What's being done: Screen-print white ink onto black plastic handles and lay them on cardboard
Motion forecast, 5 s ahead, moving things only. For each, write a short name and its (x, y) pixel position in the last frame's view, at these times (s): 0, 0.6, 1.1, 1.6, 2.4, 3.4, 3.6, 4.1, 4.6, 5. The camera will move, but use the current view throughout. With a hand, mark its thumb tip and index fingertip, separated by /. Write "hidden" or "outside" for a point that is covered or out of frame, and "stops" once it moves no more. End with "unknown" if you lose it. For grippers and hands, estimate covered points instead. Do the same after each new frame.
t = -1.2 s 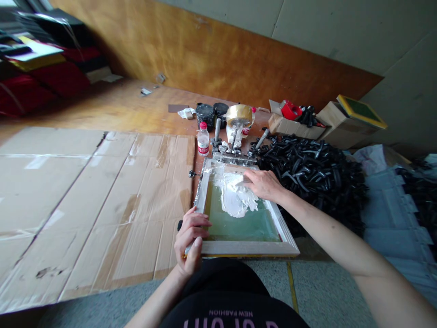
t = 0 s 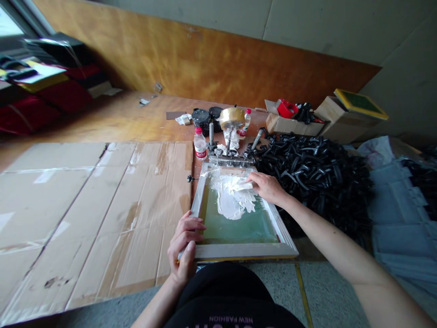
small ink-covered squeegee: (246, 184) (245, 182) (234, 189) (234, 180) (222, 176) (237, 178) (238, 176) (231, 179) (230, 184) (235, 180)
right hand: (257, 186)/(250, 186) (253, 183)/(246, 182) (248, 191)/(243, 192) (244, 182)/(242, 181) (233, 178)/(230, 175) (245, 182)/(242, 178) (247, 179)/(245, 175) (238, 182)/(236, 179) (243, 185)/(239, 185) (242, 181)/(239, 178)

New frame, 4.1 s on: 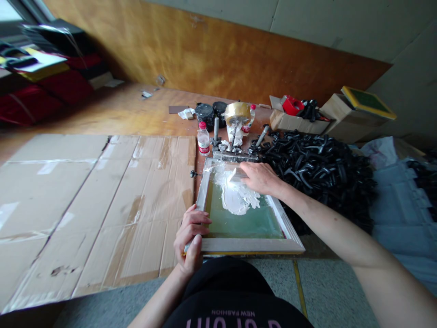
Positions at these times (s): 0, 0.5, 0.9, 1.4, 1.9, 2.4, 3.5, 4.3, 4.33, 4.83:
screen-printing frame with green mesh: (244, 207) (244, 207) (245, 208) (246, 207) (247, 206) (258, 163) (263, 161) (237, 208) (237, 208) (234, 206)
small ink-covered squeegee: (239, 174) (239, 178) (243, 175) (244, 177) (252, 167) (270, 148) (270, 148) (270, 148) (270, 148) (240, 214)
left hand: (199, 236)/(209, 236) (199, 236)/(209, 236) (200, 236)/(209, 236) (199, 235)/(209, 236) (197, 233)/(209, 232) (181, 142)/(208, 159) (178, 135)/(208, 152) (201, 223)/(203, 216) (202, 223)/(204, 217) (206, 222)/(204, 217)
right hand: (243, 178)/(241, 175) (248, 181)/(244, 180) (247, 177)/(244, 174) (246, 179)/(242, 176) (247, 170)/(243, 157) (286, 202)/(282, 203) (239, 208)/(232, 207) (256, 181)/(257, 166) (251, 182)/(252, 166) (244, 212)/(238, 213)

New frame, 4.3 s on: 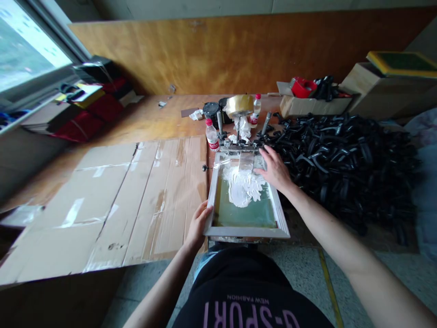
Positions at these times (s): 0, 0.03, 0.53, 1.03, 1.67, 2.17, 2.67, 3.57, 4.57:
screen-printing frame with green mesh: (244, 195) (244, 195) (242, 194) (243, 194) (255, 144) (249, 143) (249, 143) (243, 195) (244, 193)
small ink-covered squeegee: (247, 162) (247, 162) (244, 197) (243, 197) (246, 128) (246, 128) (246, 128) (243, 170) (245, 159)
black plastic handle: hidden hidden hidden hidden (243, 193) (204, 202) (187, 208) stops
left hand: (211, 207)/(213, 203) (212, 208)/(214, 204) (216, 208)/(216, 206) (216, 208)/(215, 204) (184, 144)/(202, 142) (205, 203)/(205, 212) (195, 191)/(193, 196) (216, 201)/(211, 193) (209, 191)/(210, 186)
right hand: (261, 168)/(261, 153) (256, 169)/(255, 154) (251, 199)/(246, 200) (245, 197)/(242, 197) (253, 192)/(258, 192) (264, 192)/(259, 194) (271, 188)/(266, 181) (246, 174)/(243, 166) (254, 158)/(255, 142)

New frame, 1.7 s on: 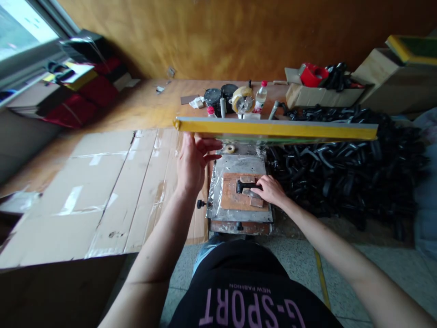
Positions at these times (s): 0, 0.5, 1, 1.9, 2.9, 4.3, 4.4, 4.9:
screen-printing frame with green mesh: (263, 135) (256, 133) (256, 133) (244, 188) (247, 186) (261, 129) (261, 129) (246, 187)
small ink-covered squeegee: (251, 117) (251, 117) (251, 117) (247, 162) (250, 151) stops
black plastic handle: (247, 186) (199, 196) (186, 202) stops
black plastic handle: hidden hidden (272, 180) hidden hidden (175, 204) stops
black plastic handle: hidden hidden hidden hidden hidden (262, 182) (248, 189) hidden
left hand: (186, 131)/(206, 131) (207, 195)/(207, 204) (196, 183)/(194, 187) (217, 193)/(212, 185) (211, 183)/(212, 178) (194, 178)/(194, 179) (195, 163)/(199, 162) (210, 187)/(213, 181)
right hand: (255, 185)/(260, 185) (267, 185)/(262, 187) (274, 182)/(270, 175) (249, 167)/(246, 159) (259, 150)/(261, 133) (266, 184)/(259, 180) (255, 186)/(246, 184) (277, 166)/(276, 158)

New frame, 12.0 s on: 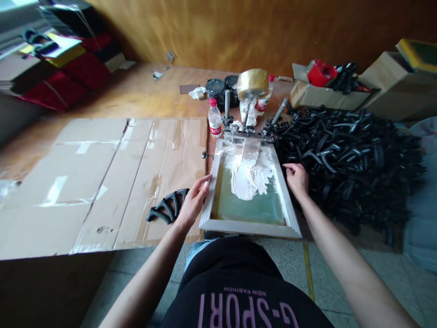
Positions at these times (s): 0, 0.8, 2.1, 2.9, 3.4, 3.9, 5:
screen-printing frame with green mesh: (249, 186) (244, 186) (268, 135) (280, 130) (245, 185) (244, 184) (282, 125)
small ink-covered squeegee: (251, 149) (244, 189) (256, 114) (256, 114) (256, 114) (250, 189) hidden
black plastic handle: hidden hidden (161, 218) (150, 220) stops
left hand: (209, 183)/(213, 179) (215, 191)/(214, 185) (169, 212)/(181, 215) (187, 126)/(205, 128) (214, 193)/(209, 184) (215, 193)/(212, 185) (232, 179)/(238, 183)
right hand: (281, 168)/(276, 161) (252, 191)/(244, 190) (275, 176)/(272, 178) (246, 190)/(239, 186) (260, 159)/(266, 144) (253, 191)/(249, 194) (251, 188)/(254, 189)

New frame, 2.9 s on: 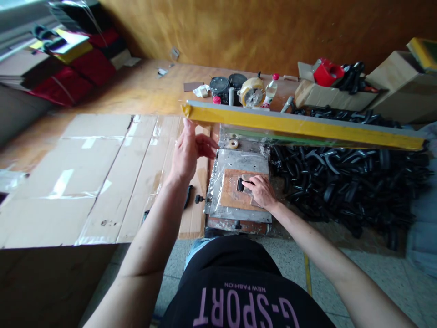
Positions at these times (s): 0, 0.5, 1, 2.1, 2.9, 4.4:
screen-printing frame with green mesh: (283, 129) (247, 184) (245, 183) (286, 125) stops
small ink-covered squeegee: (259, 112) (259, 112) (251, 188) hidden hidden hidden
black plastic handle: (188, 194) (188, 194) (188, 194) (188, 194) (188, 194) (179, 190)
black plastic handle: (178, 196) (178, 196) (178, 196) (178, 196) (178, 196) (154, 194)
black plastic handle: (170, 201) (170, 201) (170, 201) (170, 201) (170, 201) (153, 199)
black plastic handle: (162, 208) (162, 208) (162, 208) (162, 208) (162, 208) (132, 205)
black plastic handle: (147, 215) (147, 215) (147, 215) (147, 215) (147, 215) (83, 214)
black plastic handle: (245, 185) hidden hidden (247, 183) (146, 219) (144, 219)
left hand: (191, 122)/(209, 125) (215, 190)/(211, 181) (217, 190)/(214, 183) (234, 176)/(240, 181) (158, 212)/(165, 220) (162, 211)/(159, 216)
right hand: (248, 188)/(240, 184) (263, 158)/(269, 143) (255, 190)/(251, 192) (253, 186)/(255, 188) (292, 172)/(289, 170) (168, 205)/(178, 200)

